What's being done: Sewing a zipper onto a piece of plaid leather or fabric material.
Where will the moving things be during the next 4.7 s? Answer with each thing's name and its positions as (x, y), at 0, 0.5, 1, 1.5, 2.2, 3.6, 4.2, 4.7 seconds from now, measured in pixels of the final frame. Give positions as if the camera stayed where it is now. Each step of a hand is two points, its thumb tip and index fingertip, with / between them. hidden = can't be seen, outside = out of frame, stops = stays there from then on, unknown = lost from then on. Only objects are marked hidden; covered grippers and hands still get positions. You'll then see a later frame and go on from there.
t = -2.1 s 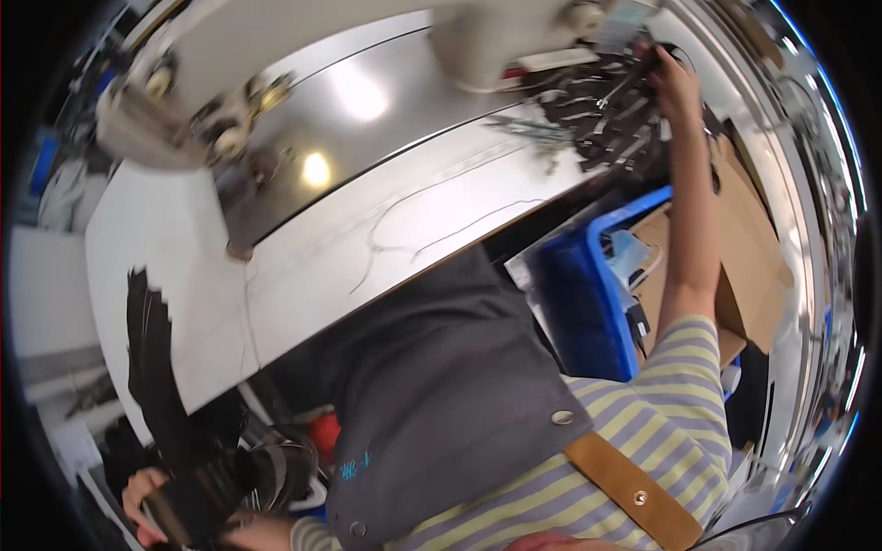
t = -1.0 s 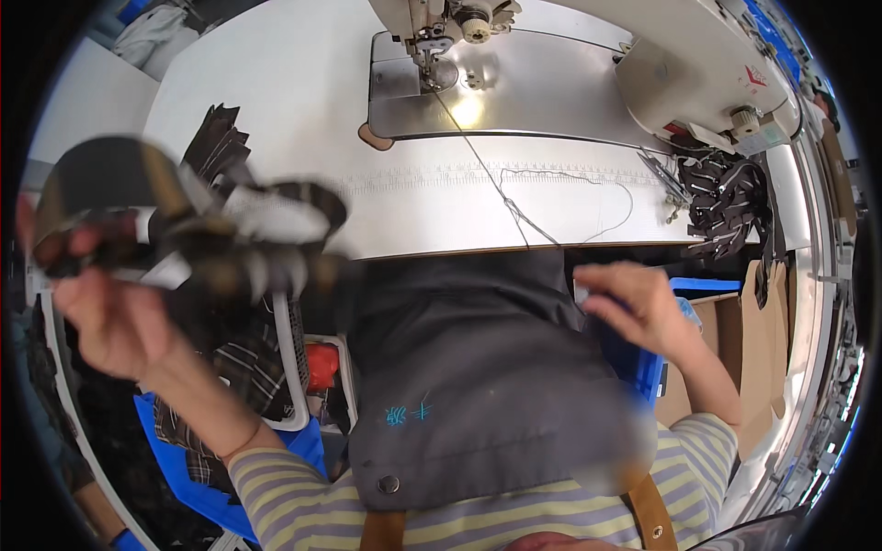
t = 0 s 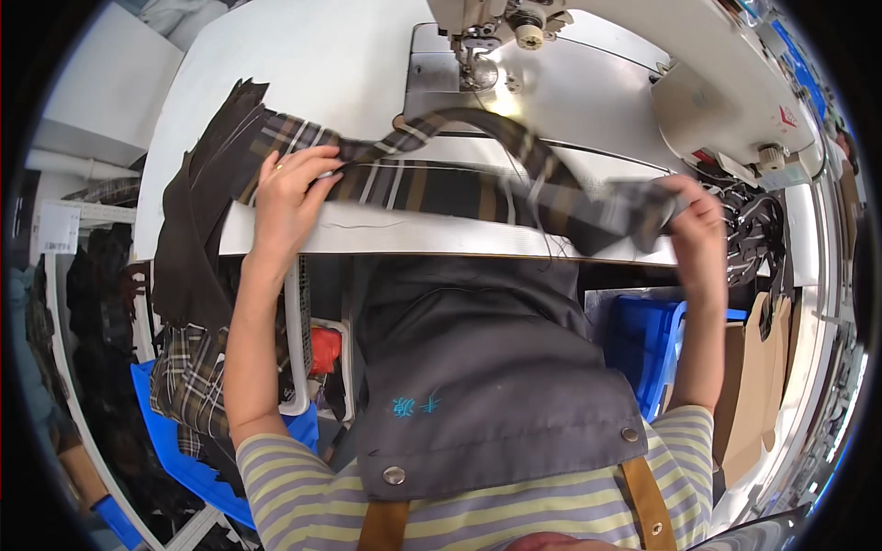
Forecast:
plaid fabric panel with a long slit: (462, 179) (458, 204) (480, 244) (476, 218) (479, 225) (477, 234) stops
left hand: (331, 178)/(327, 154) (320, 263)/(334, 208) (284, 220)/(280, 214) (284, 176)/(281, 150) (392, 215)/(392, 206) (537, 282)/(579, 227) (530, 286)/(576, 233) (529, 279)/(575, 230)
right hand: (660, 207)/(650, 192) (643, 255)/(665, 196) (668, 210)/(674, 217) (673, 194)/(677, 174) (606, 209)/(606, 191) (607, 215)/(611, 202) (633, 210)/(637, 203) (614, 222)/(612, 209)

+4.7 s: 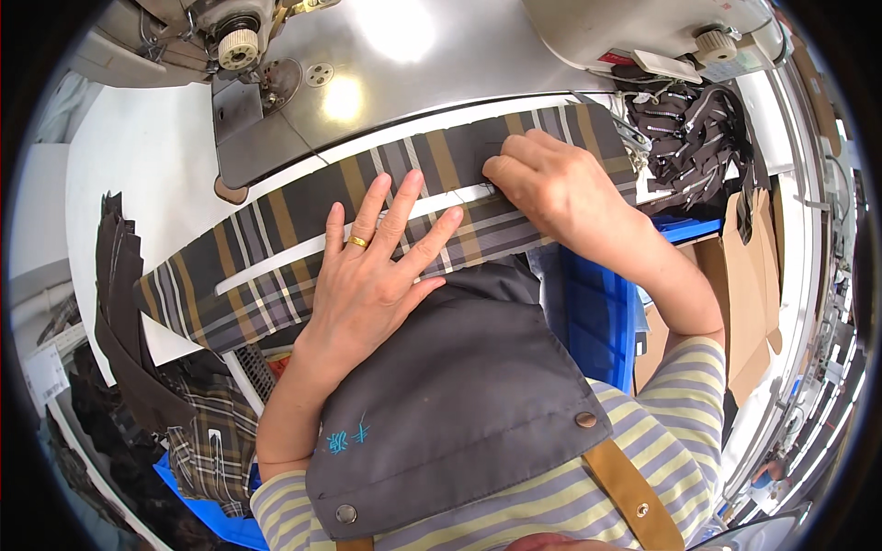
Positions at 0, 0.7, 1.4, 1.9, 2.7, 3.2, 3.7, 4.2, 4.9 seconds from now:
right hand: (510, 184)/(500, 171) (718, 94)/(719, 87) (506, 171)/(510, 163) (507, 170)/(513, 160) (479, 202)/(477, 195) (503, 174)/(507, 167) (409, 219)/(396, 204) (424, 182)/(418, 170) (416, 197)/(407, 192)

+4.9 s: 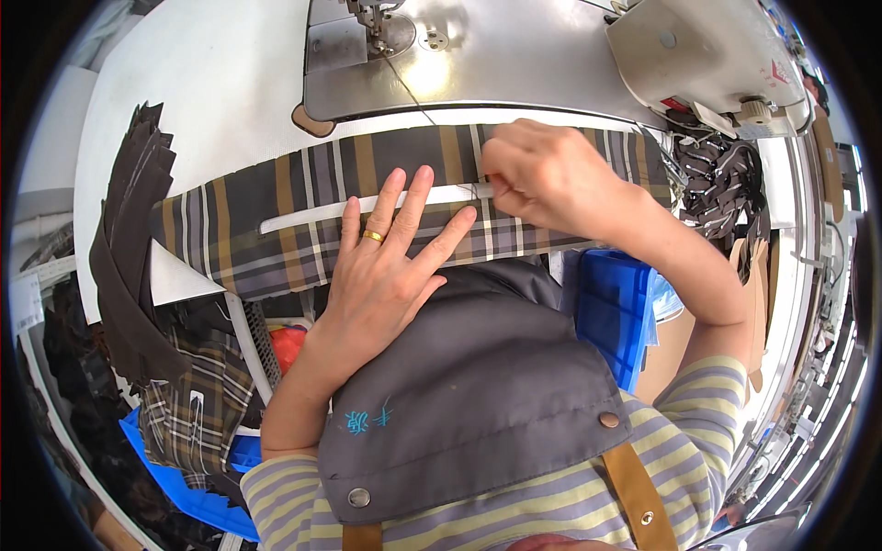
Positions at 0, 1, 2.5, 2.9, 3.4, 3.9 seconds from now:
plaid fabric panel with a long slit: (430, 201) (430, 201) (430, 201) (430, 201) (407, 190) (402, 298)
left hand: (432, 283)/(471, 217) (313, 281)/(301, 249) (301, 291)/(266, 245) (283, 289)/(264, 243) (250, 287)/(252, 244) (236, 376)/(255, 358)
right hand: (502, 178)/(501, 170) (492, 200)/(480, 189) (522, 223)/(520, 200) (450, 193)/(446, 188) (609, 222)/(606, 202) (590, 299)/(580, 290)

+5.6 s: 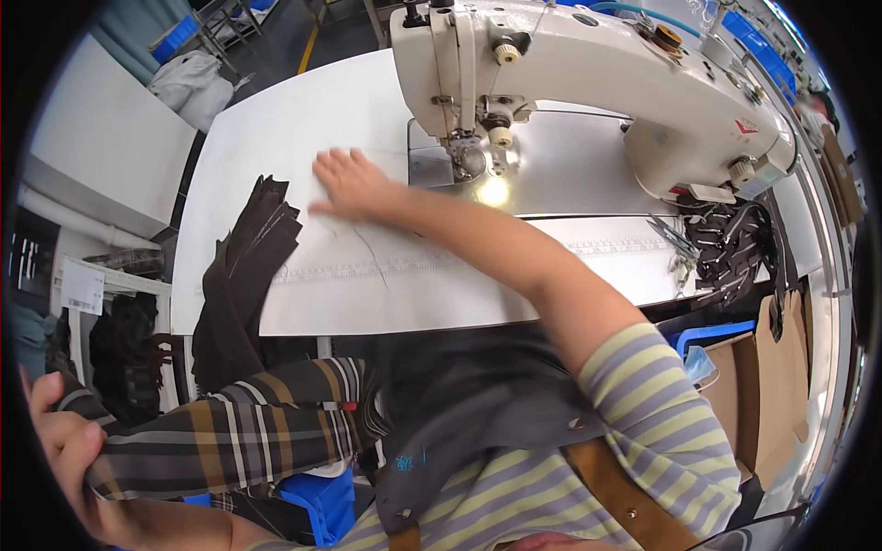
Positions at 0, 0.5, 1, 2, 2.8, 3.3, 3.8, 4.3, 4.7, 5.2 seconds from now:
plaid fabric panel with a long slit: hidden hidden (375, 243) (391, 211) (293, 445) (249, 310) (436, 270) (435, 265) (448, 255) (444, 245)
right hand: (320, 208)/(328, 158) (339, 248)/(311, 215) (461, 250)/(449, 254) (519, 255)/(507, 242) (405, 300)/(386, 240) (404, 356)/(395, 344) (506, 312)/(476, 270) (482, 256)/(462, 236) (479, 194)/(464, 178) (487, 198)/(462, 185)

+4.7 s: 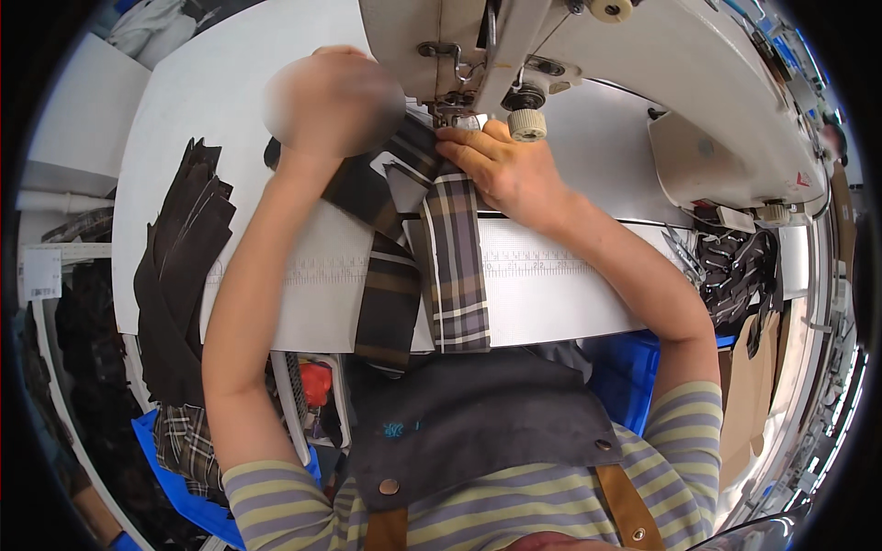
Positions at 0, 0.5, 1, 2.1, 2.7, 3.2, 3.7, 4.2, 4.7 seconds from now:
plaid fabric panel with a long slit: (420, 248) (415, 233) (441, 242) (454, 274) (451, 272) (443, 239) (444, 240) (455, 246) (457, 267)
left hand: (383, 87)/(370, 70) (385, 140)/(389, 113) (411, 105)/(398, 94) (417, 380)/(438, 354) (439, 384)/(455, 366) (405, 359)/(392, 342) (415, 196)/(417, 153) (437, 191)/(438, 152) (422, 194)/(429, 154)
right hand: (465, 168)/(448, 146) (475, 173)/(445, 156) (515, 177)/(493, 152) (539, 362)/(505, 357) (466, 402)/(474, 406) (512, 406)/(498, 383) (471, 169)/(476, 124) (470, 176)/(479, 135) (460, 181)/(472, 129)

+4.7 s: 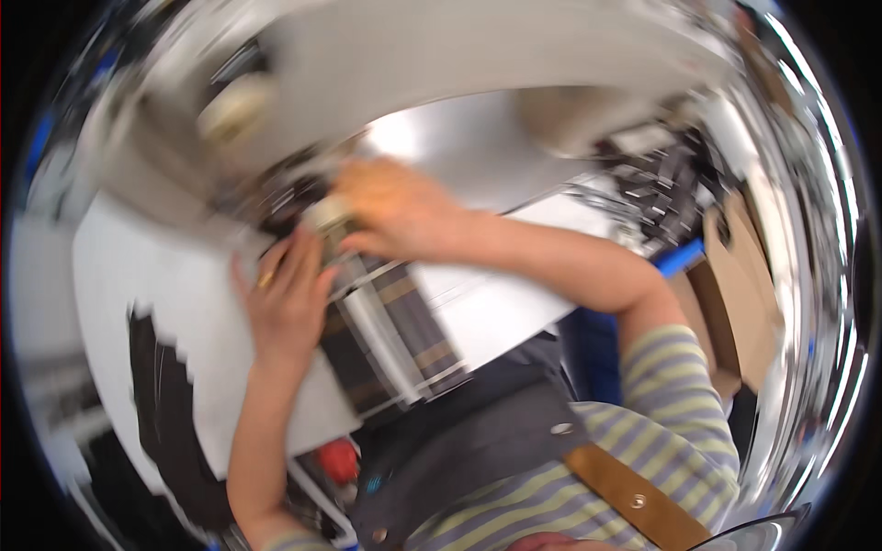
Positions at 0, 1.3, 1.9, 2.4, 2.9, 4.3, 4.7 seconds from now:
plaid fabric panel with a long slit: (383, 331) (356, 284) stops
dark zipper with metal teeth: hidden (591, 268) (590, 222) (570, 205) (514, 252) (524, 334) (470, 354)
left hand: (326, 277)/(313, 240) (576, 295)/(582, 278) (586, 211)/(604, 189) (571, 183)/(574, 166) (577, 198)/(572, 204) (535, 376)/(572, 403) (479, 411)/(488, 375)
right hand: (350, 251)/(337, 198) (635, 281)/(637, 252) (622, 273)/(621, 264) (578, 381)/(579, 386) (538, 263)/(548, 253) (577, 358)/(559, 324) (453, 351)/(421, 372)

